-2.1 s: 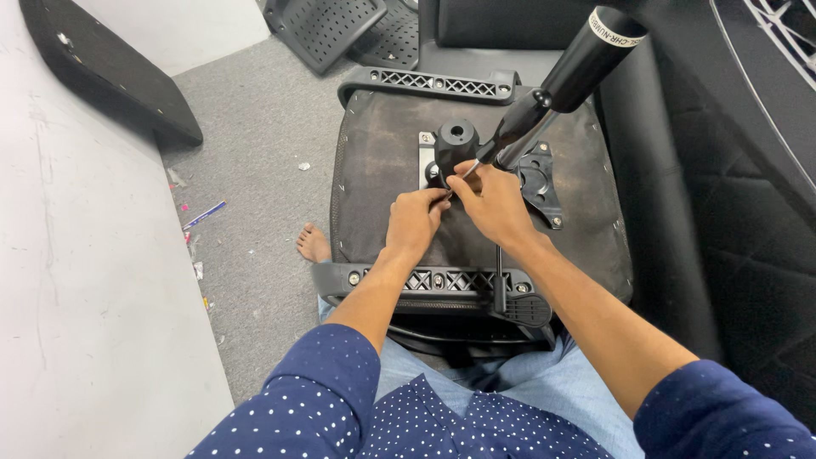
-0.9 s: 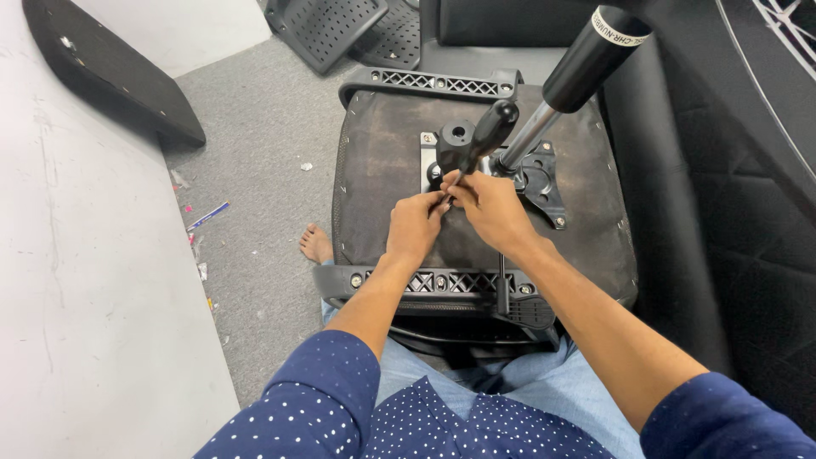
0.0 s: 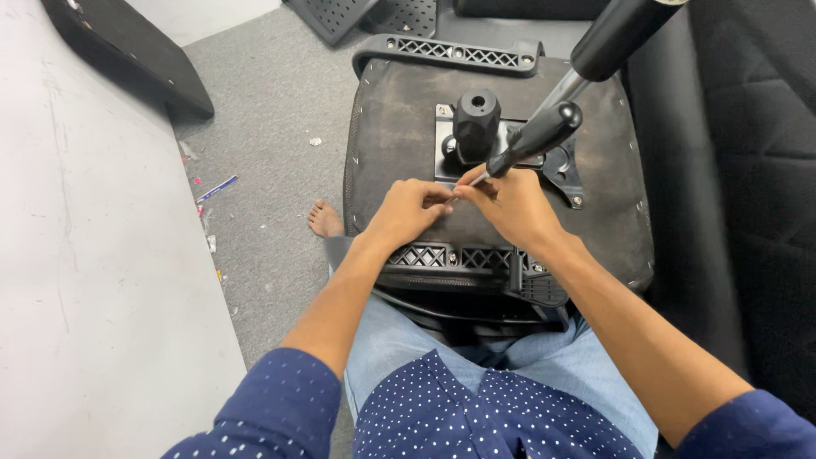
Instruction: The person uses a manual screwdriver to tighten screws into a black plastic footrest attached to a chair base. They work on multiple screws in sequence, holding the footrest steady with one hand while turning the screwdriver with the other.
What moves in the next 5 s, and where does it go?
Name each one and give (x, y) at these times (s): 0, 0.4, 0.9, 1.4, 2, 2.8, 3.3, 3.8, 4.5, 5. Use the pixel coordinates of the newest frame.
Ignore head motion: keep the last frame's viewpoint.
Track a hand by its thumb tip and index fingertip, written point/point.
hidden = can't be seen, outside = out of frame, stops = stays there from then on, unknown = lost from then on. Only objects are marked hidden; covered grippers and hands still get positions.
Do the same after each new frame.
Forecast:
black-handled screwdriver: (516, 152) (521, 172) (503, 176) (489, 177) (503, 197) (519, 229) (507, 229) (497, 224) (501, 224) (508, 235)
left hand: (449, 208)/(455, 194) (456, 253)/(458, 243) (460, 256)/(466, 244) (457, 255)/(460, 245) (454, 256)/(462, 244) (423, 296)/(423, 242) (421, 294)/(423, 243) (406, 291)/(376, 240) (422, 273)/(407, 248) (453, 265)/(452, 256)
right hand: (462, 192)/(464, 188) (465, 229)/(467, 227) (461, 237)/(461, 230) (470, 228)/(461, 217) (461, 246)/(456, 234) (525, 169)/(532, 217) (519, 166)/(513, 202) (496, 173)/(510, 206) (513, 172)/(515, 205) (485, 207)/(520, 242)

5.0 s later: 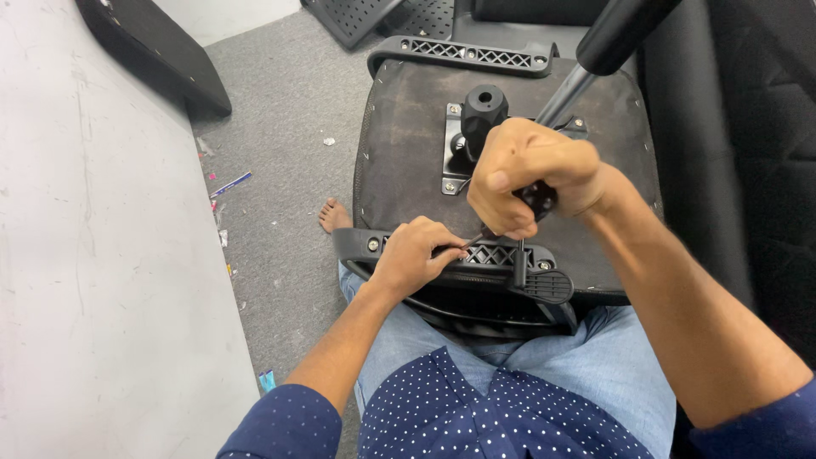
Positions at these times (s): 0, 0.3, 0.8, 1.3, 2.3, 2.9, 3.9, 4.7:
black-handled screwdriver: (520, 210) (527, 200) (507, 203) (510, 204) (503, 205) (490, 218) (631, 207) (621, 210)
left hand: (465, 256)/(464, 247) (464, 287)/(458, 219) (459, 286)/(457, 239) (467, 262)/(461, 243) (465, 279)/(457, 238) (470, 276)/(451, 239) (556, 257)/(553, 254) (551, 260)/(549, 258)
right hand: (499, 181)/(532, 219) (526, 135)/(556, 188) (526, 131)/(521, 180) (484, 151)/(528, 202) (493, 138)/(509, 206) (512, 136)/(492, 211) (774, 86)/(673, 194) (729, 87)/(659, 193)

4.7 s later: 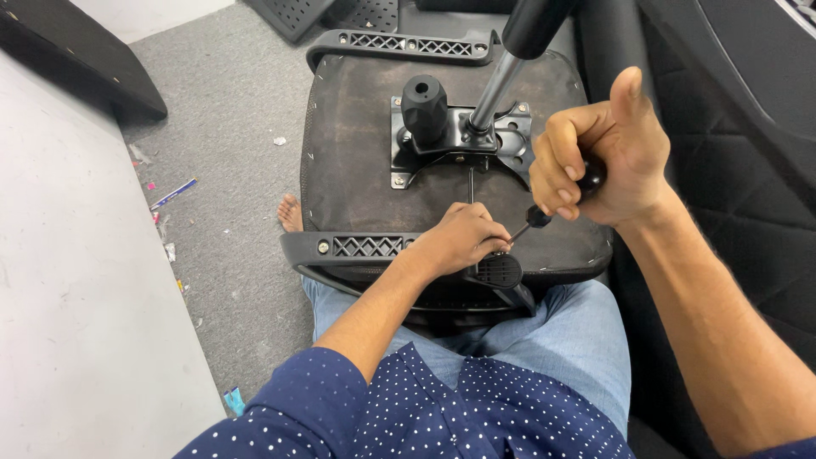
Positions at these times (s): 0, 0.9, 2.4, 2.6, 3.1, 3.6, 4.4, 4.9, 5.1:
black-handled screwdriver: (561, 199) (562, 198) (555, 195) (555, 200) (538, 199) (545, 204) (555, 197) (545, 206) (543, 211)
left hand: (508, 249)/(508, 247) (505, 237)/(517, 232) (521, 246)/(529, 231) (513, 249)/(515, 245) (509, 245)/(506, 241) (508, 248)/(513, 249) stops
right hand: (650, 71)/(596, 179) (596, 103)/(609, 172) (569, 129)/(601, 185) (567, 152)/(594, 197) (544, 197)/(587, 198) (555, 168)/(591, 197) (560, 120)/(595, 195) (560, 123)/(582, 192) (566, 126)/(573, 200)

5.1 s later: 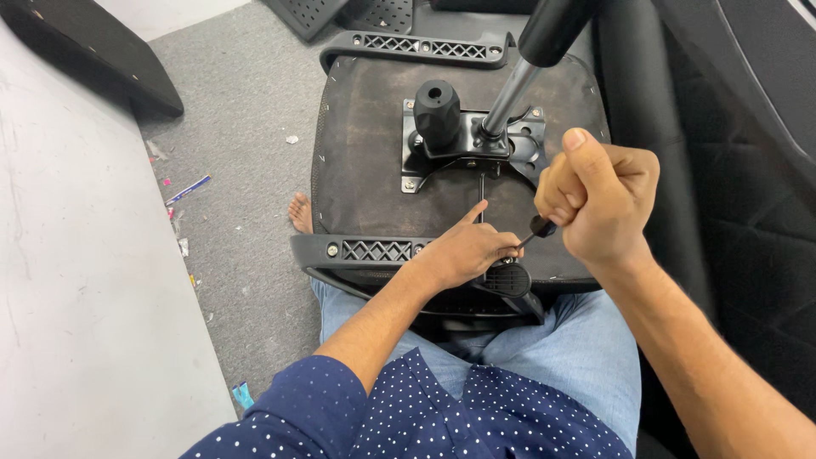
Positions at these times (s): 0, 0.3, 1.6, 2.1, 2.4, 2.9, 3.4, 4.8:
black-handled screwdriver: (553, 217) (551, 226) (308, 181) (277, 186) (297, 187) (288, 194) (292, 183) (298, 185)
left hand: (515, 256)/(516, 253) (516, 257)/(517, 254) (336, 241)/(339, 232) (332, 239)/(340, 232) (338, 241)/(328, 222) (339, 239)/(326, 219) (335, 232)/(336, 213) (339, 226)/(337, 226)
right hand: (578, 133)/(584, 206) (596, 137)/(575, 211) (285, 57)/(293, 142) (256, 147)/(227, 148) (273, 189)/(288, 144) (286, 193)/(287, 143) (295, 178)/(266, 125) (314, 174)/(280, 130)

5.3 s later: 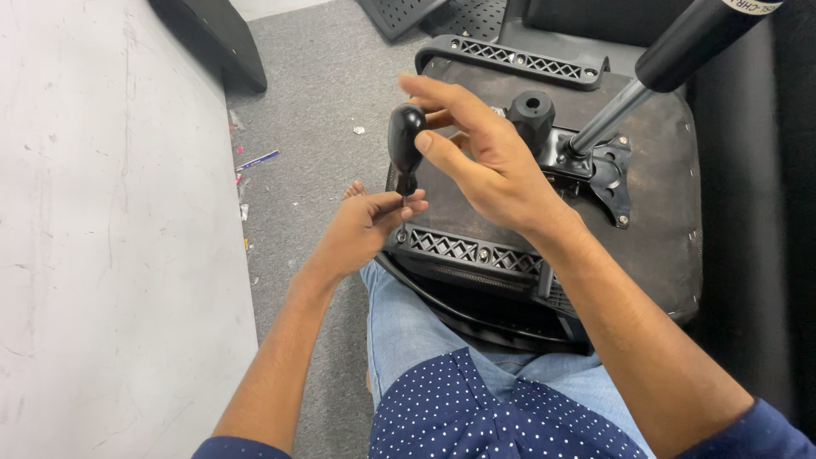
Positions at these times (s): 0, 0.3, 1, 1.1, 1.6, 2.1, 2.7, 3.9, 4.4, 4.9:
black-handled screwdriver: (405, 158) (411, 160) (399, 167) (399, 170) (416, 179) (413, 156) (389, 177) (384, 174) (392, 172) (419, 175)
left hand: (410, 212)/(420, 201) (409, 215)/(413, 205) (406, 229)/(408, 221) (406, 231)/(408, 223) (404, 232)/(410, 223) (402, 227)/(408, 222) (400, 232)/(407, 230) (399, 233)/(403, 234) (403, 231)/(406, 227) (399, 229)/(404, 224)
right hand: (421, 143)/(406, 87) (423, 140)/(413, 106) (408, 154)/(385, 116) (403, 161)/(387, 122) (425, 183)/(382, 143) (390, 144)/(406, 91) (401, 176)/(357, 135) (389, 168)/(352, 128) (386, 174)/(368, 118) (373, 175)/(400, 160)

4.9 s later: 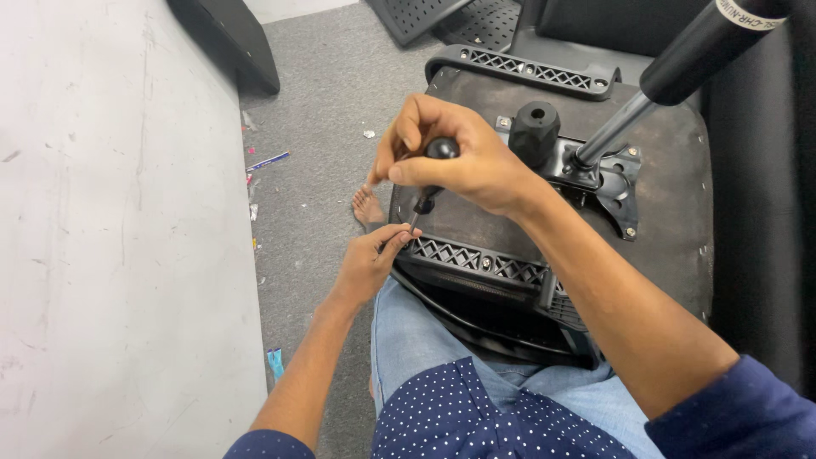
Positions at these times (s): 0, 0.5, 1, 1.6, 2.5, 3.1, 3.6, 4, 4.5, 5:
black-handled screwdriver: (431, 185) (408, 193) (415, 175) (410, 177) (412, 180) (422, 191) (414, 186) (412, 187) (408, 187) hidden
left hand: (408, 235)/(414, 231) (392, 223)/(382, 223) (396, 221)/(387, 232) (389, 212)/(386, 236) (387, 211)/(386, 233) (405, 221)/(392, 228) (414, 230)/(392, 233) (410, 229)/(392, 229) (415, 226)/(391, 229) (405, 224)/(391, 231)
right hand: (386, 183)/(413, 169) (375, 104)/(396, 158) (425, 135)/(404, 135) (400, 128)/(395, 152) (396, 154)/(380, 175) (409, 172)/(391, 187) (409, 168)/(391, 186) (403, 136)/(381, 151) (399, 166)/(378, 180) (401, 129)/(387, 155)

